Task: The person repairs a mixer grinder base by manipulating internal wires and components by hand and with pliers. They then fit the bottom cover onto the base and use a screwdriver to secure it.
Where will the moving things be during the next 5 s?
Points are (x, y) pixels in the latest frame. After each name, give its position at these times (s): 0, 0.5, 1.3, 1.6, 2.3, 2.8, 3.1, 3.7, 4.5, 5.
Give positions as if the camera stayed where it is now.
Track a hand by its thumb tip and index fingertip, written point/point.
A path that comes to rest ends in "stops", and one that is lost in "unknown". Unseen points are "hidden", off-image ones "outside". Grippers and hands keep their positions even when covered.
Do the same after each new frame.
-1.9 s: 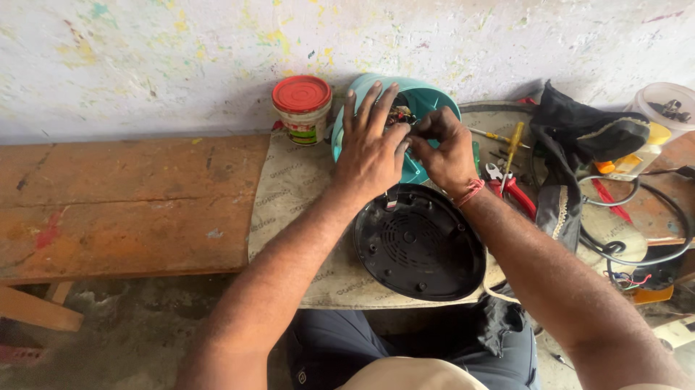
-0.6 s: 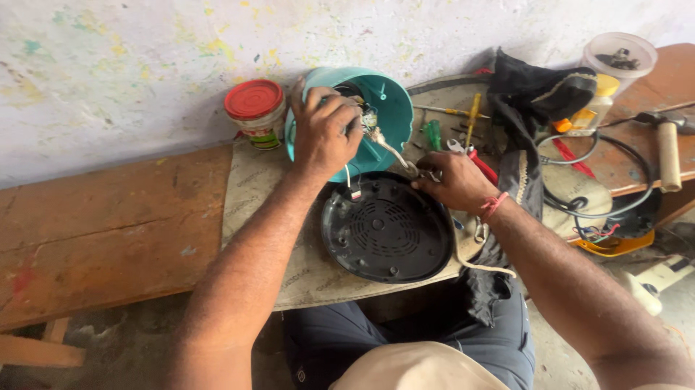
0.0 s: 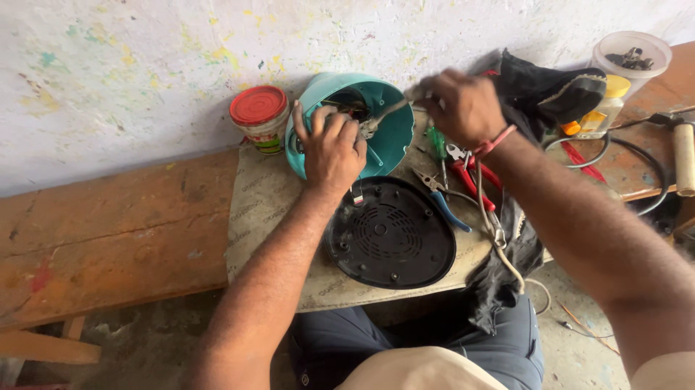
off-white power cord: (478, 173) (469, 182) (464, 171) (464, 173) (462, 177) (461, 177) (461, 178) (460, 178) (461, 181) (463, 198)
right hand: (421, 91)/(418, 90) (425, 143)/(425, 133) (429, 138)/(433, 129) (427, 140)/(431, 132) (427, 142)/(429, 133) (425, 142)/(428, 134) (425, 142)/(426, 134) (425, 141)/(427, 133) (424, 145)/(427, 137) (422, 158)/(427, 149)

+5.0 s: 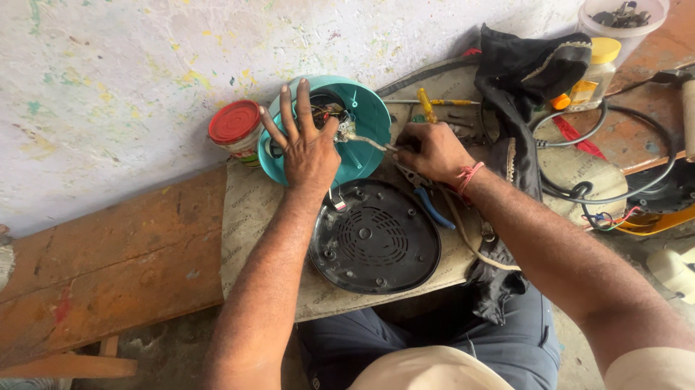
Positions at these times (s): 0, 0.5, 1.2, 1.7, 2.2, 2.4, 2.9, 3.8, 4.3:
off-white power cord: (445, 193) (448, 187) (438, 176) (429, 167) stops
left hand: (329, 128)/(333, 130) (327, 128)/(333, 131) (329, 130)/(332, 133) (328, 147)/(323, 129) (341, 144)/(327, 123) (343, 151)/(329, 133) (330, 145)/(332, 122) (339, 163)/(342, 142) (333, 149)/(336, 143)
right hand: (398, 156)/(403, 145) (433, 151)/(431, 139) (354, 148)/(359, 134) (353, 142)/(357, 139) (355, 139)/(354, 131) (357, 143)/(345, 131) (367, 150)/(345, 142) (364, 159)/(361, 154) (353, 143)/(360, 143)

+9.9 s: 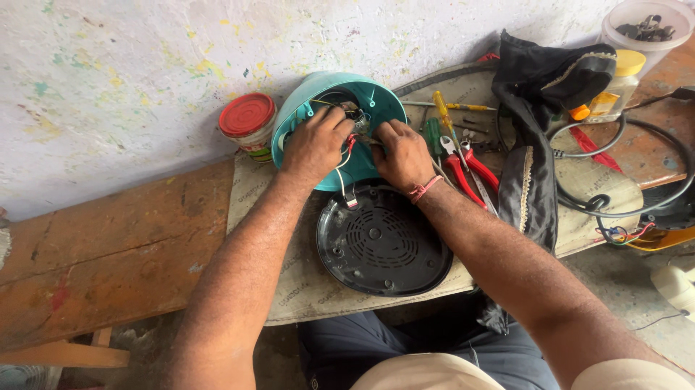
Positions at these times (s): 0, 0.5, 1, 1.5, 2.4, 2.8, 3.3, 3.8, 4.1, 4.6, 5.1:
teal mixer grinder base: (340, 128) (340, 128) (340, 128) (339, 128) (340, 129) (340, 129) (339, 129) (339, 129) (339, 130) (332, 131) (326, 133)
off-white power cord: (441, 171) (440, 171) (438, 171) (437, 171) (437, 171) (437, 173) (435, 175) (436, 177) (436, 178) (233, 188) (233, 188)
green-handled screwdriver: (432, 140) (432, 140) (432, 140) (432, 140) (432, 140) (432, 140) (432, 140) (432, 140) (432, 140) (432, 140) (415, 129)
left hand: (340, 134)/(348, 125) (342, 138)/(350, 126) (340, 129)/(346, 123) (341, 134)/(351, 126) (343, 134)/(349, 128) (343, 129)/(346, 124) (341, 132)/(347, 123) (345, 134)/(350, 126) (344, 130)/(347, 123) (275, 161)/(241, 139) (298, 169)/(250, 145)
right hand: (375, 146)/(379, 138) (374, 145)/(378, 138) (373, 145)/(376, 138) (372, 145)/(376, 138) (373, 146)/(376, 139) (373, 144)/(380, 139) (374, 142)/(380, 135) (374, 143)/(381, 138) (375, 144)/(380, 137) (452, 62)/(462, 62) (425, 124)/(428, 111)

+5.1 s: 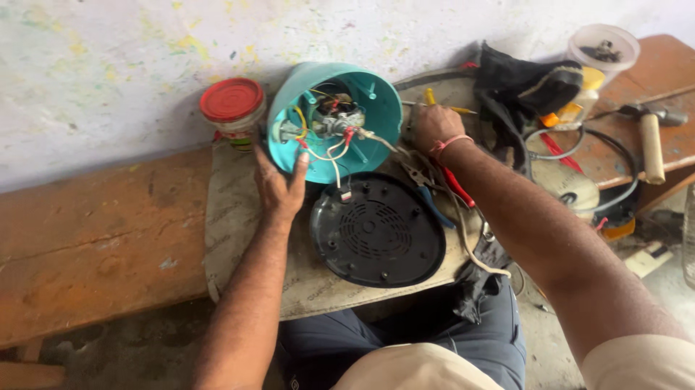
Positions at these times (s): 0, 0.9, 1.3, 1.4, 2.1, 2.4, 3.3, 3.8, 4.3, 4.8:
green-handled screwdriver: (410, 128) (378, 163) (368, 154) (367, 153) (366, 154) (367, 154) (367, 148) (369, 152) (370, 157) (373, 160)
left hand: (306, 155)/(254, 127) (306, 157)/(274, 131) (306, 159)/(285, 138) (306, 159)/(285, 139) (307, 160)/(289, 141) (308, 160)/(290, 141) (307, 160)/(288, 141) stops
right hand: (420, 124)/(422, 112) (387, 176)/(398, 169) (380, 168)/(387, 162) (379, 168)/(384, 161) (379, 168)/(385, 162) (381, 168)/(385, 163) (380, 168)/(381, 143) (379, 169)/(389, 140) (379, 171)/(385, 148) (382, 169)/(390, 143)

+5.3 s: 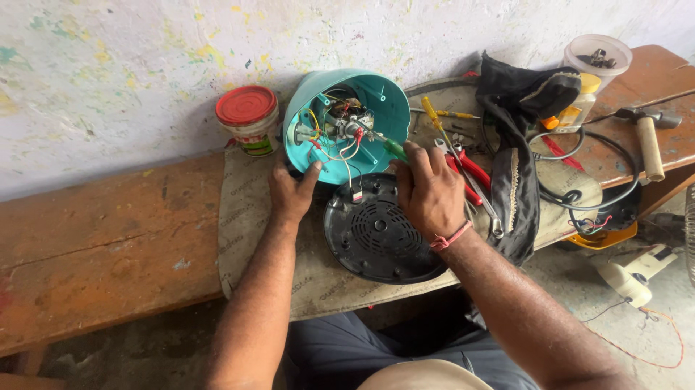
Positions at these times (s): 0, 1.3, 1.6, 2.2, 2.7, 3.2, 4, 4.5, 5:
right hand: (399, 161)/(403, 142) (399, 166)/(404, 144) (399, 163)/(402, 146) (401, 172)/(406, 145) (399, 170)/(408, 157) (403, 167)/(410, 151) (397, 153)/(407, 144) (395, 134)/(401, 133) (396, 145)/(397, 138)

